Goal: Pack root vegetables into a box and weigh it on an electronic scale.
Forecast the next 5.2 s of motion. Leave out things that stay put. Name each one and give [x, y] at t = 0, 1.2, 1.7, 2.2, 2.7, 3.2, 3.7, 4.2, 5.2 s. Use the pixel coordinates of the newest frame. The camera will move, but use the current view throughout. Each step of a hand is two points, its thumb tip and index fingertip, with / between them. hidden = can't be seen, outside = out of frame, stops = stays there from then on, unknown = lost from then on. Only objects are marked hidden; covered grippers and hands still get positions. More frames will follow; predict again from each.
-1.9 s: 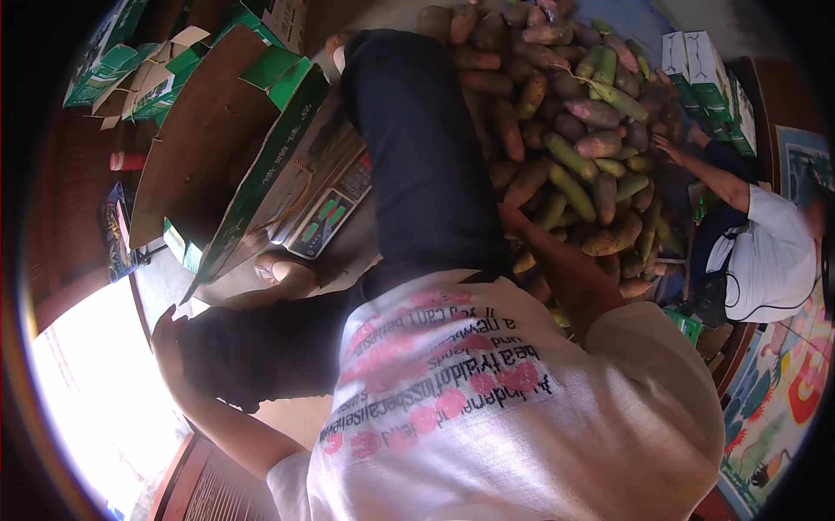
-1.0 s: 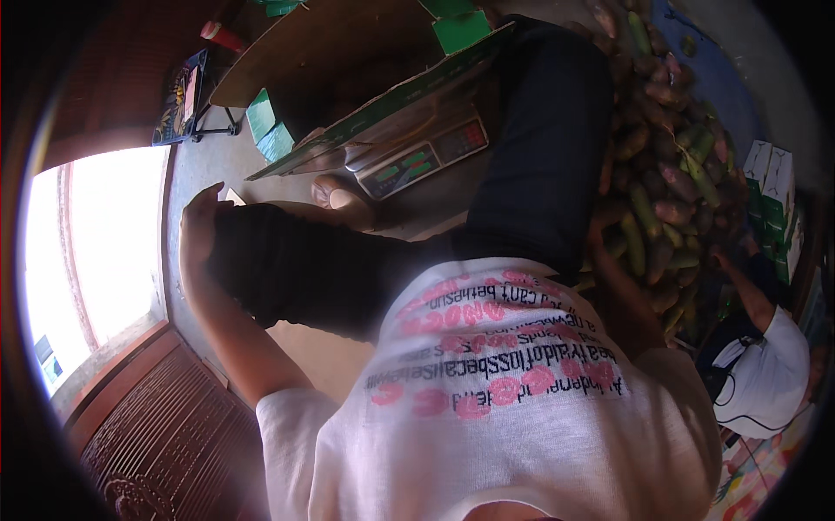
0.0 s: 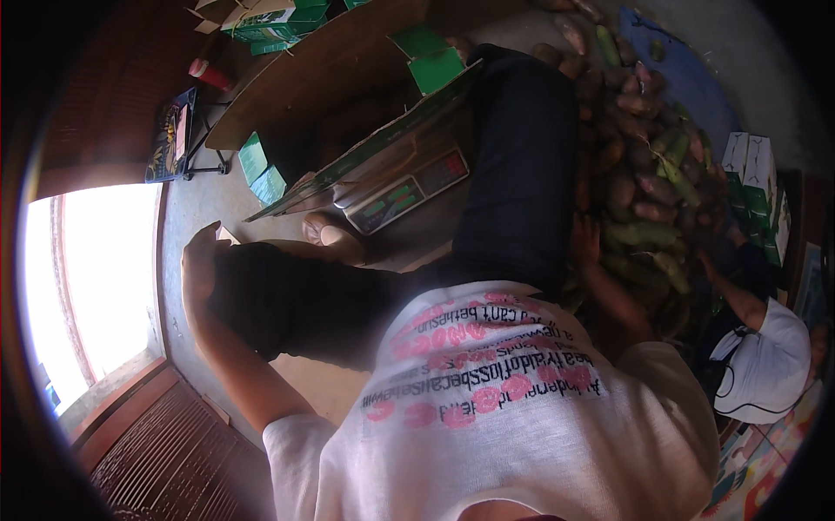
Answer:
green and white cardboard box: [350, 120] [350, 120] [346, 118] [207, 222] [286, 417] [348, 439] hidden hidden hidden
green and white cardboard box: hidden hidden [599, 178] [599, 178] [599, 178] [599, 178] [656, 154] [651, 149] outside
left hand: [214, 230]/[221, 219] [181, 149]/[170, 120] [248, 105]/[237, 102] [146, 291]/[145, 294] [232, 442]/[229, 446] [298, 473]/[299, 471] [189, 331]/[183, 312] [222, 213]/[218, 186] [237, 142]/[233, 117]
right hand: [570, 239]/[572, 216] [542, 46]/outside [390, 101]/[380, 105] [170, 228]/[167, 232] [299, 424]/[301, 423] [201, 401]/[192, 408] [633, 126]/[640, 105] [701, 189]/[704, 201] unknown

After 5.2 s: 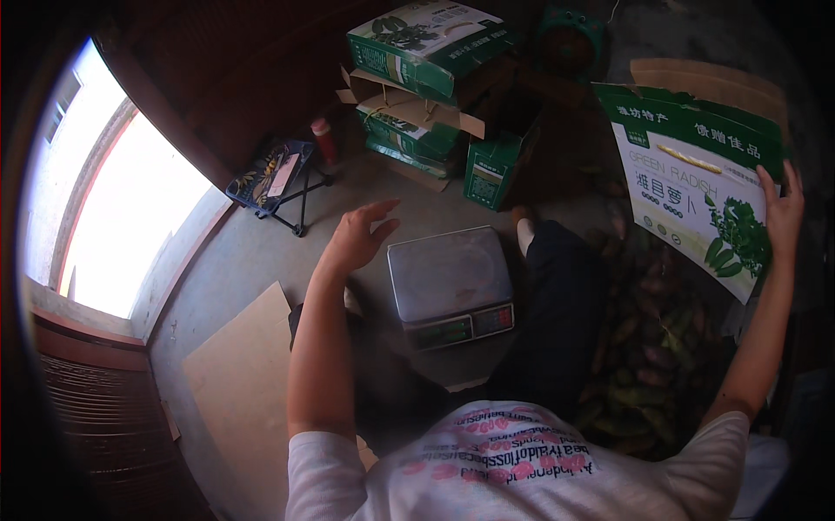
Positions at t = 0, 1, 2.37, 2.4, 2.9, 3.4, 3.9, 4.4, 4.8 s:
green and white cardboard box: [698, 182] [449, 236] [470, 249] stops
green and white cardboard box: hidden hidden hidden hidden hidden [748, 453] [748, 453] [656, 247] [663, 241]
left hand: [397, 223]/[397, 202] [364, 229]/[363, 226] [326, 267]/[327, 257] [328, 267]/[327, 256] [330, 264]/[325, 256] [323, 265]/[326, 255] [321, 272]/[329, 255] [318, 261]/[321, 258] [342, 264]/[337, 252]
right hand: [767, 168]/[779, 156] [544, 243]/[542, 235] [581, 365]/[590, 344] [580, 367]/[589, 345] [577, 379]/[596, 367] [580, 396]/[577, 374] [577, 396]/[578, 373] [673, 297]/[671, 309] [686, 269]/[685, 271]

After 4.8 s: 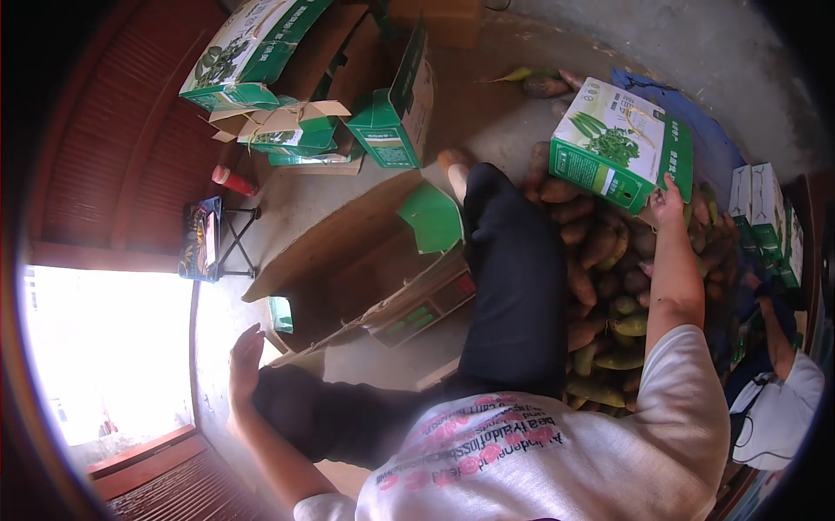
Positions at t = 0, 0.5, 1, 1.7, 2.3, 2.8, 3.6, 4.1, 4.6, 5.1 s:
green and white cardboard box: [365, 267] [365, 267] [365, 267] [365, 267] [365, 267] [365, 267] [357, 275] [376, 285] [383, 285] [364, 271]
green and white cardboard box: [622, 146] [596, 120] [501, 48] [455, 103] stops
dusky thick root vegetable: hidden hidden hidden hidden hidden [572, 295] [456, 196] hidden hidden hidden
left hand: [259, 340]/[255, 325] [199, 276]/[199, 263] [198, 271]/[198, 257] [203, 277]/[202, 260] [201, 283]/[200, 269] [195, 292]/[192, 278] [275, 273]/[273, 259] [275, 277]/[280, 277] [277, 282]/[280, 275] [238, 272]/[230, 250]
right hand: [662, 168]/[663, 171] [634, 62]/[636, 68] outside/[523, 6] [567, 219]/[554, 201] [564, 355]/[560, 339] [564, 338]/[559, 317] [483, 229]/[445, 159] [366, 311]/[356, 295] [359, 312]/[343, 304] [553, 179]/[541, 131]

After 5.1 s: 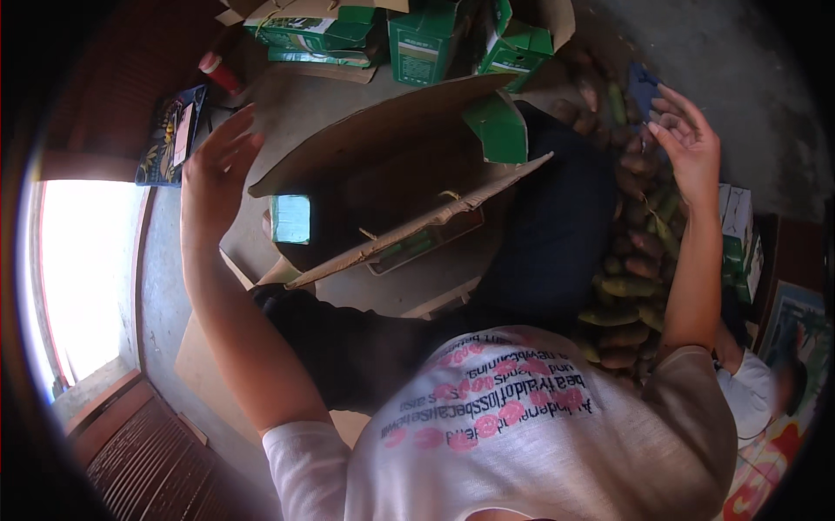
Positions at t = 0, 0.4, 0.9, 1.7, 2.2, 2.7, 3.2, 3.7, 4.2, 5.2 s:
green and white cardboard box: [398, 182] [398, 182] [398, 182] [398, 182] [395, 172] [416, 187] [421, 195] [400, 170] stops
green radish with long root: hidden hidden hidden [592, 314] [661, 118] [383, 178] hidden hidden hidden hidden
left hand: [260, 138]/[252, 109] [212, 143]/[212, 122] [230, 222]/[225, 203] [224, 179]/[220, 154] [323, 149]/[318, 118] [330, 144]/[325, 145] [324, 155]/[327, 158] [328, 137]/[325, 111] [166, 169]/[176, 144] [218, 281]/[211, 266]
right hand: [649, 129]/[654, 89] [556, 291]/[552, 285] [574, 298]/[573, 286] [592, 309]/[598, 290] [693, 160]/[702, 108] [401, 187]/[385, 155] [366, 200]/[349, 182] [534, 91]/[512, 62] [550, 319]/[550, 308] [574, 353]/[574, 334]

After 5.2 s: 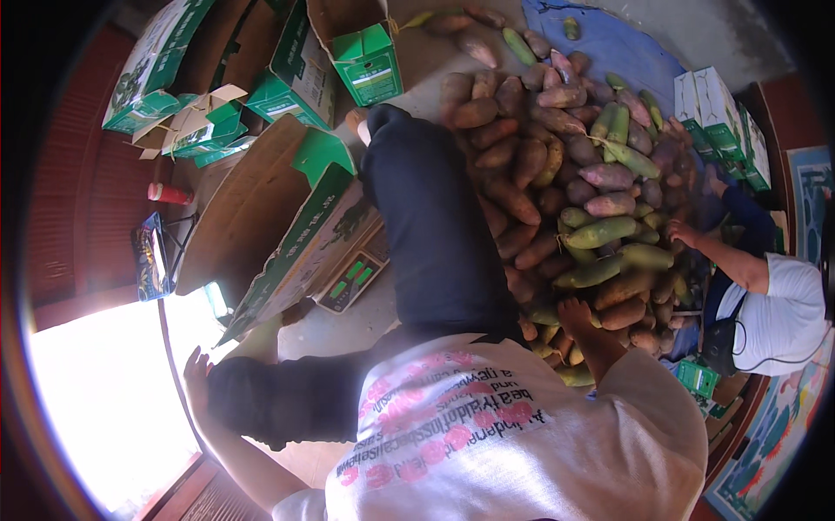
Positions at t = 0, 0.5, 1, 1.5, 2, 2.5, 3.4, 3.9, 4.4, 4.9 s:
green and white cardboard box: [280, 228] [280, 228] [280, 228] [280, 228] [290, 236] [297, 240] [285, 232] stops
dark green radish: [547, 314] [545, 315] [557, 247] [280, 105] [306, 253] [338, 241] hidden hidden hidden hidden
plump light green radish: [601, 233] [601, 233] [601, 233] [601, 233] [601, 233] [601, 233] [601, 233] [601, 233] [600, 237] [552, 143]
left hand: [202, 356]/[198, 346] [204, 349]/[202, 341] [186, 333]/[177, 317] [196, 252]/[185, 234] [200, 251]/[203, 248] [199, 249]/[203, 247] [147, 282]/[142, 267] [190, 348]/[189, 338] [195, 353]/[194, 343] [169, 300]/[160, 285]
right hand: [571, 327]/[565, 307] [564, 329]/[562, 305] [583, 259]/[579, 227] [321, 105]/[271, 69] [319, 242]/[300, 229] [352, 220]/[334, 219] [520, 259]/[519, 252] [595, 249]/[591, 228] [594, 239]/[590, 225] [545, 163]/[564, 131]

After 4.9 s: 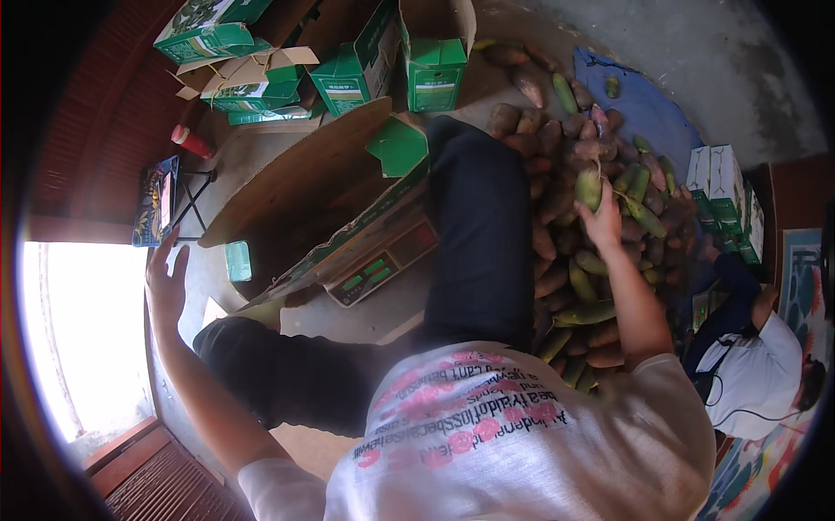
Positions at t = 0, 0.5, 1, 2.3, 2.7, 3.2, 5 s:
green and white cardboard box: [326, 208] [326, 208] [344, 214] [321, 210] [321, 210] [321, 210] [357, 211]
plump light green radish: [590, 189] [417, 15] [308, 219] hidden hidden hidden hidden
left hand: [183, 246]/[176, 228] [240, 188]/[233, 172] [251, 187]/[249, 189] [139, 273]/[137, 256] [196, 304]/[197, 289] [197, 306]/[198, 291] [242, 211]/[243, 210]
right hand: [580, 205]/[602, 181] [423, 43]/outside [337, 222]/[311, 205] [504, 303]/[497, 299] [539, 321]/[541, 307] [595, 323]/[590, 305] [343, 257]/[318, 243]

